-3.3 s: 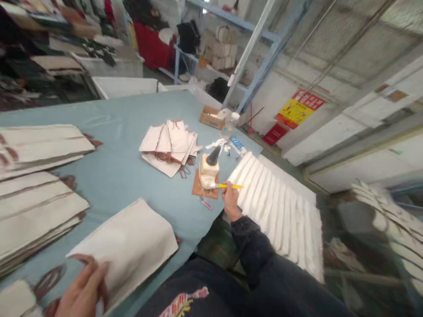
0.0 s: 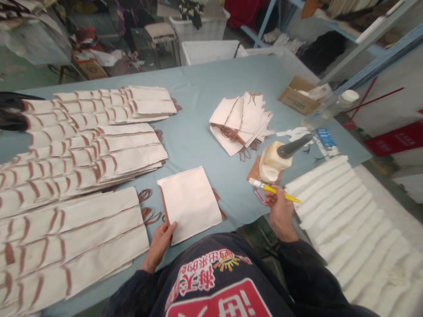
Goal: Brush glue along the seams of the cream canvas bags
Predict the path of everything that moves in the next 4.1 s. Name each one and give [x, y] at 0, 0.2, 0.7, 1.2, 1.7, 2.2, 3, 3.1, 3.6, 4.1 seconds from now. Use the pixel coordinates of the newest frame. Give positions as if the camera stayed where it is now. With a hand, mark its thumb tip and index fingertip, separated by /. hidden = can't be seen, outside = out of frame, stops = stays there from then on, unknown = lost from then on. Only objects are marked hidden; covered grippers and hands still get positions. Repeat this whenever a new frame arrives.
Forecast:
yellow-handled glue brush: [274, 190] [256, 190] [230, 200] [229, 187] [233, 208] [226, 254] [230, 213] [230, 210] [237, 213] [221, 239]
cream canvas bag with brown trim: [190, 204] [191, 205] [191, 200] [192, 211] [196, 220] [182, 209] [182, 210] [183, 210] [185, 208] [192, 242]
left hand: [180, 223]/[181, 224] [181, 224]/[182, 226] [185, 201]/[184, 203] [183, 199]/[171, 214] [182, 228]/[186, 244] [177, 229]/[182, 248] [180, 230]/[187, 241] [181, 230]/[187, 243] [181, 224]/[184, 234] [183, 237]/[176, 246]
right hand: [277, 187]/[270, 188] [259, 187]/[252, 188] [221, 209]/[214, 203] [214, 201]/[209, 202] [250, 226]/[220, 201] [231, 246]/[218, 250] [223, 200]/[224, 214] [212, 204]/[217, 213] [228, 206]/[222, 213] [201, 243]/[194, 239]

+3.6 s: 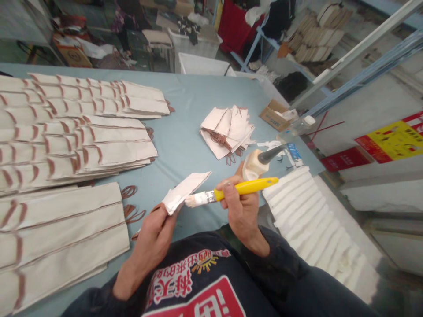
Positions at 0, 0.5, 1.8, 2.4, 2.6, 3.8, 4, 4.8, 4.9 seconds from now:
yellow-handled glue brush: [230, 191] [220, 206] [218, 216] [225, 166] [217, 166] [221, 221] [216, 233] [193, 179] [205, 169]
cream canvas bag with brown trim: [178, 196] [186, 224] [184, 222] [195, 202] [193, 202] [177, 209] [177, 207] [188, 218] [189, 213]
left hand: [174, 211]/[176, 221] [179, 218]/[170, 230] [180, 215]/[184, 215] [177, 225]/[179, 226] [180, 226]/[186, 234] [168, 228]/[166, 244] [168, 226]/[167, 243] [174, 224]/[179, 228] [171, 218]/[174, 213]
right hand: [224, 183]/[217, 194] [205, 207]/[195, 209] [201, 216]/[194, 215] [217, 161]/[211, 162] [212, 159]/[207, 161] [202, 211]/[206, 224] [196, 219]/[202, 232] [173, 173]/[184, 189] [204, 153]/[195, 169]

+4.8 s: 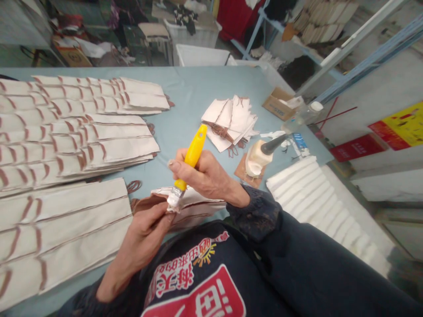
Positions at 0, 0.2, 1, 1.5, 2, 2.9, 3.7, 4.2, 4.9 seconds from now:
yellow-handled glue brush: [188, 167] [201, 157] [225, 187] [215, 179] [205, 169] [205, 164] [214, 148] [225, 209] [215, 221]
cream canvas bag with brown trim: [188, 208] [189, 203] [189, 202] [186, 200] [182, 198] [182, 199] [188, 192] [181, 211] [183, 207]
left hand: [174, 213]/[180, 217] [171, 208]/[175, 203] [179, 192]/[185, 188] [178, 195]/[185, 183] [180, 197]/[183, 184] [177, 193]/[181, 182] [184, 214]/[191, 219] [174, 212]/[182, 220] [171, 219]/[184, 222]
right hand: [167, 160]/[181, 178] [199, 140]/[193, 159] [212, 197]/[205, 189] [202, 187]/[200, 185] [195, 168]/[189, 166] [201, 164]/[193, 161] [208, 144]/[202, 145] [214, 212]/[204, 209] [200, 224]/[191, 228]

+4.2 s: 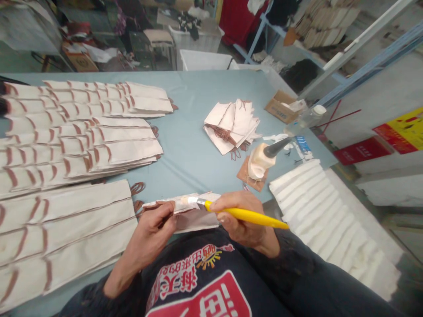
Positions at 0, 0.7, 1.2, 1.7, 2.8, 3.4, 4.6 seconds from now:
yellow-handled glue brush: [230, 212] [221, 224] [226, 200] [209, 175] [219, 197] [217, 210] [219, 207]
cream canvas bag with brown trim: [185, 214] [187, 209] [185, 204] [193, 212] [195, 218] [187, 214] [181, 207]
left hand: [178, 215]/[186, 222] [176, 221]/[189, 225] [172, 219]/[185, 218] [179, 216]/[187, 213] [184, 211]/[181, 211] [190, 212]/[188, 204] [167, 199]/[168, 186]
right hand: [220, 215]/[209, 212] [207, 227]/[197, 231] [218, 198]/[212, 205] [205, 163]/[198, 178] [203, 195]/[197, 198] [203, 211]/[197, 212] [210, 207]/[204, 197]

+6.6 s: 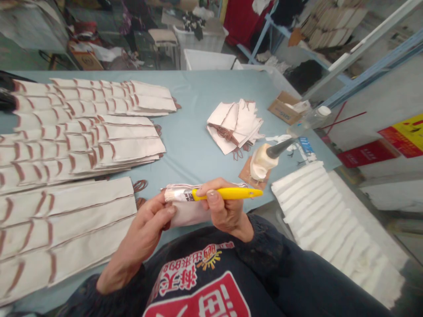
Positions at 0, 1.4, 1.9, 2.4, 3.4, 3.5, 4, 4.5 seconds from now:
yellow-handled glue brush: [213, 194] [236, 182] [220, 191] [235, 179] [220, 199] [226, 197] [250, 176] [227, 179]
cream canvas bag with brown trim: hidden [183, 191] [187, 186] [184, 184] [183, 189] [184, 191] [171, 200] [134, 204]
right hand: [205, 193]/[195, 199] [243, 174]/[226, 186] [225, 175]/[211, 190] [231, 173]/[219, 185] [215, 191]/[206, 204] [219, 183]/[212, 198] [246, 168]/[237, 172] [221, 172]/[216, 177]

